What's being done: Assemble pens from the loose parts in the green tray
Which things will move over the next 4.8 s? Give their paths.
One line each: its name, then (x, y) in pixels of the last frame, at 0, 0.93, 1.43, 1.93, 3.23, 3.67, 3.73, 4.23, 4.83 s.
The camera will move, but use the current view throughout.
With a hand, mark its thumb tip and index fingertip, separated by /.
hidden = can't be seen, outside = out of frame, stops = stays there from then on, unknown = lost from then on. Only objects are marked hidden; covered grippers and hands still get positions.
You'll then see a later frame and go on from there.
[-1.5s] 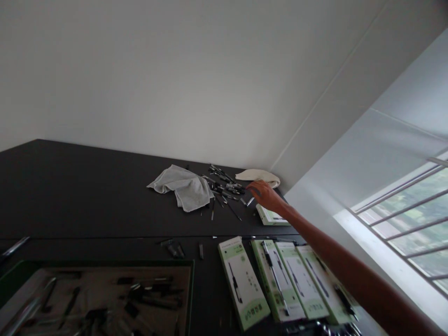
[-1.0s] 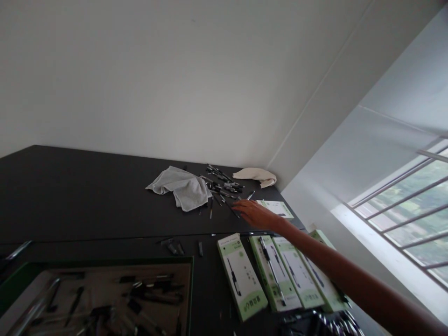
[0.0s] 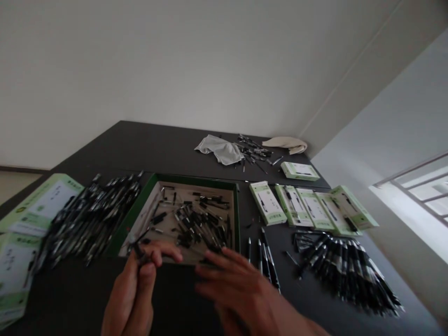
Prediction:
black pen with grey end: (138, 252) hidden hidden (120, 210) hidden hidden hidden (208, 283) (143, 243)
right hand: (221, 285)/(199, 294) (220, 210)/(212, 206) (211, 251)/(200, 254) (222, 228)/(215, 227) (270, 331)/(253, 335) (338, 294)/(319, 281) (347, 285)/(328, 270) (320, 279)/(304, 268) (219, 248)/(210, 245)

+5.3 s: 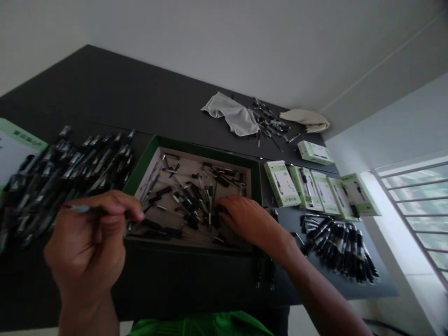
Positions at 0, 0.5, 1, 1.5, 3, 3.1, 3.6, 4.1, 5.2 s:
black pen with grey end: (91, 210) (87, 214) (89, 210) (178, 220) (303, 321) (305, 322) (305, 331) (307, 321) (280, 313)
left hand: (133, 211)/(119, 211) (132, 213)/(115, 213) (133, 211)/(118, 212) (174, 223)/(183, 223) (277, 320)/(279, 298) (282, 327)/(279, 296) (274, 326)/(270, 292) (295, 332)/(282, 295) (299, 331)/(274, 305)
right hand: (224, 210)/(219, 209) (223, 197)/(216, 198) (234, 180)/(225, 178) (232, 173)/(228, 176) outside outside outside outside (336, 231)/(327, 229)

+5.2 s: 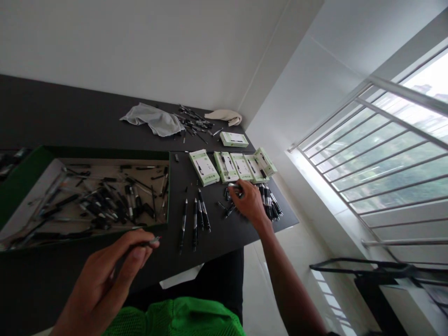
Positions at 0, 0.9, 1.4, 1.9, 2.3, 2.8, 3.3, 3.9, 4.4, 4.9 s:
black pen with grey end: (143, 245) (122, 243) (143, 243) (139, 240) (134, 243) (133, 248) (132, 255) (130, 264) (167, 251) (192, 257)
pen barrel with black grip: (237, 189) (201, 177) (209, 217) (193, 213) (194, 221) (191, 226) (184, 233) (174, 243) hidden hidden
left hand: (147, 248)/(151, 247) (128, 247)/(139, 251) (151, 243)/(163, 241) (146, 242)/(160, 238) (142, 246)/(151, 239) (145, 249)/(152, 242) (148, 252)/(156, 247) (156, 255)/(166, 237) (169, 254)/(177, 237) (189, 255)/(195, 242)
right hand: (232, 188)/(232, 190) (195, 178)/(193, 177) (177, 220)/(175, 223) (194, 213)/(177, 217) (188, 228)/(188, 220) (186, 232)/(185, 225) (178, 240)/(178, 231) (158, 255)/(168, 245) (187, 249)/(193, 251) (203, 247)/(212, 259)

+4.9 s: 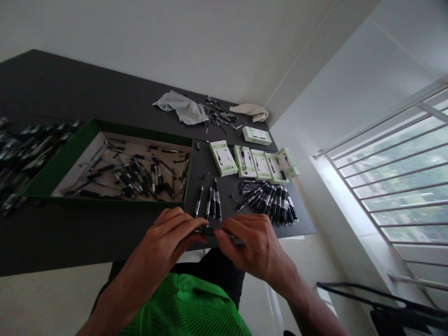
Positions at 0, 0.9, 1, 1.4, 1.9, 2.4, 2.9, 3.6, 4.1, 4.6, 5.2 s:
black pen with grey end: (210, 231) (244, 228) (247, 208) (226, 200) stops
slim black and clear pen: (281, 172) (281, 172) (281, 172) (281, 172) (278, 168) (273, 161) (215, 210) (202, 218) (203, 228) (203, 224) (197, 230)
small silver pen tip: hidden hidden hidden hidden hidden hidden hidden hidden (241, 177) (230, 216) (209, 225)
left hand: (203, 233)/(209, 223) (241, 236)/(246, 219) (239, 230)/(238, 198) (214, 227)/(220, 203) (210, 230)/(222, 218) (218, 220)/(225, 210) (211, 223)/(216, 203) (200, 227)/(207, 216) (198, 234)/(206, 226) (198, 232)/(204, 230) (190, 235)/(200, 231)
right hand: (218, 228)/(224, 242) (256, 216)/(264, 237) (262, 191)/(273, 211) (237, 177)/(245, 188) unknown

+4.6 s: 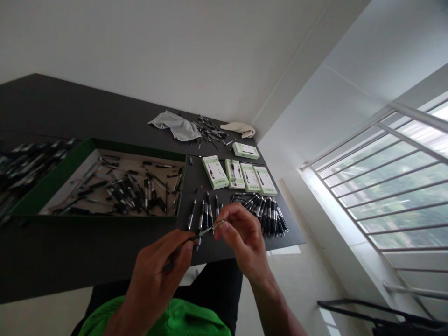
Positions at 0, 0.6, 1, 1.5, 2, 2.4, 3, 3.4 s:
slim black and clear pen: (196, 236) (187, 242) (154, 229) (148, 223) (163, 222) (157, 224) (132, 219) (139, 218)
small silver pen tip: (219, 224) (201, 235) hidden hidden hidden hidden hidden hidden
left hand: (191, 243)/(197, 241) (183, 246)/(193, 242) (152, 235)/(162, 232) (150, 231)/(158, 228) (161, 230)/(166, 227) (157, 230)/(162, 227) (132, 228)/(134, 223) (132, 226)/(135, 221)
right hand: (218, 222)/(216, 224) (200, 240)/(198, 220) (214, 212)/(209, 209) (232, 203)/(227, 203) (238, 218)/(230, 214) (220, 207)/(212, 204) (218, 189)/(209, 190) (211, 232)/(204, 226)

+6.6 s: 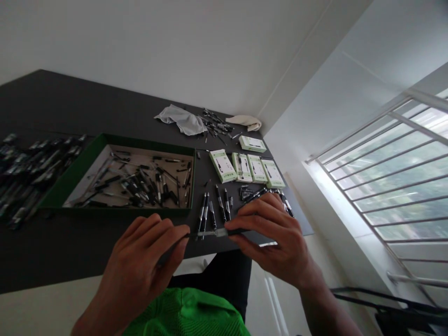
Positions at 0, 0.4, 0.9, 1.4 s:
slim black and clear pen: (193, 235) (194, 248) (179, 255) (197, 240)
pen barrel with black grip: (234, 231) (218, 250) (187, 254) (208, 240)
left hand: (183, 236)/(190, 232) (185, 250)/(193, 245) (181, 245)/(188, 242) (194, 240)/(193, 238)
right hand: (232, 231)/(227, 228) (214, 250)/(207, 246) (184, 246)/(190, 245) (206, 236)/(206, 240)

